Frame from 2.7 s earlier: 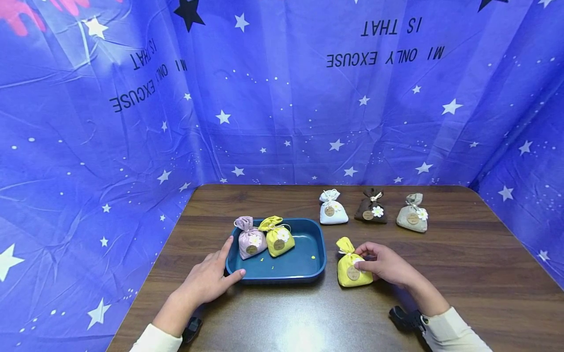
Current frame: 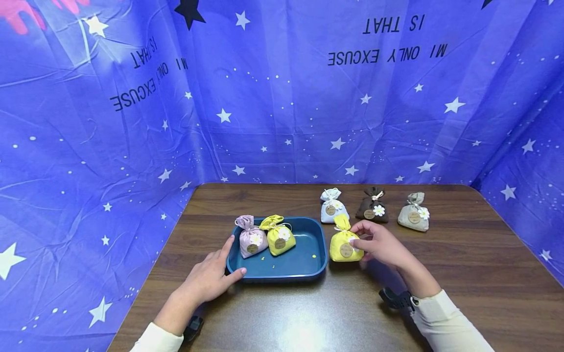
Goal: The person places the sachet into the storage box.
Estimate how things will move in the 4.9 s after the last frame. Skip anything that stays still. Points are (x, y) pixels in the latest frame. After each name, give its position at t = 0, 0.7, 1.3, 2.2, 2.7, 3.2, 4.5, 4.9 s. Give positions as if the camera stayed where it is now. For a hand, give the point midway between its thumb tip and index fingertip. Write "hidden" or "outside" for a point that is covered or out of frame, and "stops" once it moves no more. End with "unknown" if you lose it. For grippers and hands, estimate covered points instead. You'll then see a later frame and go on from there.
yellow sachet: (345, 244) (338, 232) (327, 229) (310, 226) (303, 227) (301, 230) (303, 240) (304, 239)
right hand: (351, 240) (343, 229) (332, 225) (315, 222) (308, 223) (304, 225) (308, 227) (332, 226)

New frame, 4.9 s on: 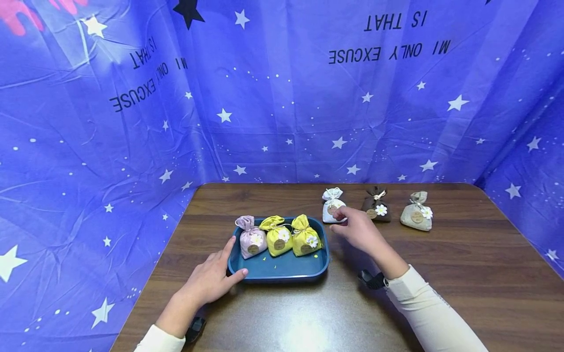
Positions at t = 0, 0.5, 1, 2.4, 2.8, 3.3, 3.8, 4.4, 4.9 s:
beige sachet: (417, 215) (417, 215) (417, 215) (416, 214) (416, 214) (416, 214) (413, 213) (403, 212) (394, 213)
right hand: (333, 226) (380, 226) (413, 225) (423, 213) (422, 212) (423, 213) (420, 212) (411, 211) (401, 212)

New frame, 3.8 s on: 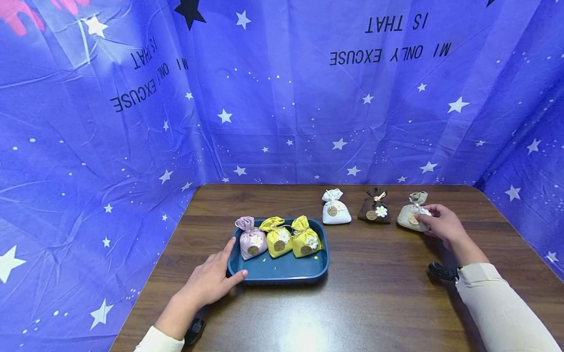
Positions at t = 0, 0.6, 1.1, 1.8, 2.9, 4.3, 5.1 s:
beige sachet: (413, 215) (404, 214) (395, 215) (385, 216) (353, 218) (321, 232) (304, 242)
right hand: (420, 213) (411, 212) (402, 214) (393, 215) (359, 217) (325, 231) (307, 240)

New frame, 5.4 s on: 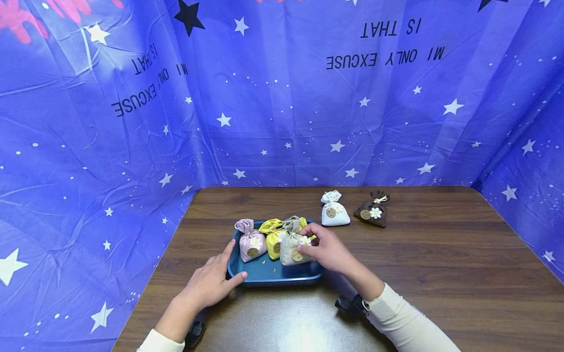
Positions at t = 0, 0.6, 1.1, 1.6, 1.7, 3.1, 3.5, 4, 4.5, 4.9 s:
beige sachet: (295, 246) (281, 251) (271, 256) (260, 259) (259, 260) (251, 263) stops
right hand: (298, 245) (284, 249) (274, 254) (263, 256) (262, 256) (255, 261) (259, 257) (280, 241) (308, 230) (327, 226)

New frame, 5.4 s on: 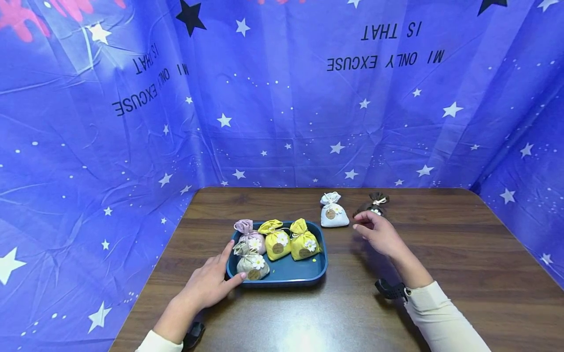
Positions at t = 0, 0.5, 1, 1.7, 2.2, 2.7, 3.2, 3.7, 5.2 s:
dark brown sachet: (373, 206) (373, 206) (373, 206) (371, 212) (370, 211) (370, 210) (370, 209) (370, 209) (360, 214)
right hand: (355, 224) (376, 223) (385, 219) (383, 212) (379, 211) (376, 211) (376, 210) (374, 210) (365, 215)

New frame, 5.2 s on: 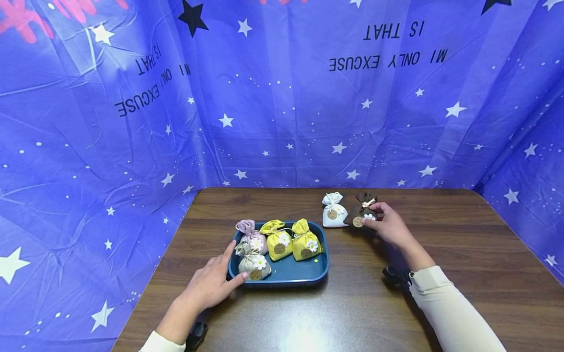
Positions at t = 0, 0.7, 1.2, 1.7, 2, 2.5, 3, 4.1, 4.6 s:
dark brown sachet: (362, 214) (355, 214) (348, 216) (339, 219) (335, 220) (332, 221) (326, 224) (310, 239) (304, 242)
right hand: (367, 215) (361, 218) (354, 219) (345, 222) (341, 223) (337, 223) (332, 226) (313, 239) (307, 242)

